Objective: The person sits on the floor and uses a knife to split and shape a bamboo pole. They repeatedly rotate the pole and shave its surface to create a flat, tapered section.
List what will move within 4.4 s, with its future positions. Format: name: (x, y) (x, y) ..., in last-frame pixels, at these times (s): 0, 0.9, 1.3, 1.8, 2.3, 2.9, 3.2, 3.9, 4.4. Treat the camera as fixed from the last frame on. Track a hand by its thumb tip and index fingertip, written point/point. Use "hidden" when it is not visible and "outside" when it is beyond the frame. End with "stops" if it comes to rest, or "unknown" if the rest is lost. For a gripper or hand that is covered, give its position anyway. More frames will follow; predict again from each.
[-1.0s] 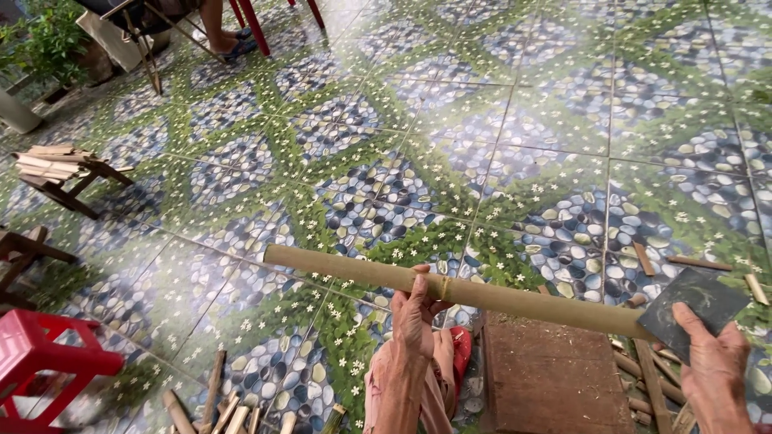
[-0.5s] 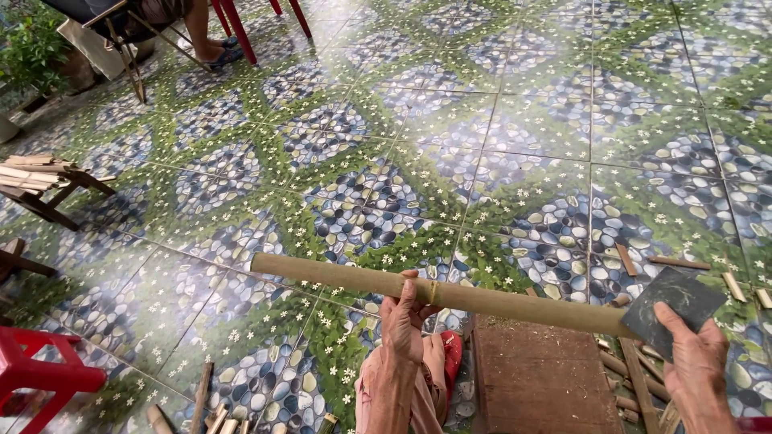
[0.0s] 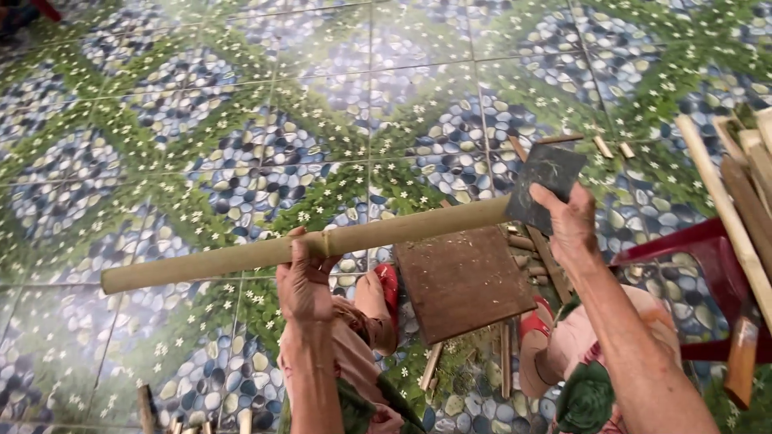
long split bamboo piece: (326, 244) (326, 242) (326, 240) (339, 230) (328, 213) (449, 224) (463, 209) (446, 197) (411, 218)
dark sandpaper sheet: (544, 183) (545, 183) (556, 175) (552, 178) (484, 207) (449, 240) (448, 234) (484, 197) (464, 202)
left hand: (297, 242)/(298, 232) (296, 242)/(297, 230) (297, 240)/(298, 227) (316, 242)/(297, 224) (346, 229)/(345, 218) (416, 238)/(429, 229) (412, 243)/(425, 235) (404, 231)/(407, 225) (390, 229)/(398, 211)
right hand: (537, 187)/(547, 182) (532, 184)/(541, 180) (546, 178)/(557, 180) (539, 186)/(554, 185) (480, 204)/(486, 200) (444, 233)/(448, 208) (435, 235)/(441, 222) (477, 190)/(484, 188) (462, 201)/(459, 191)

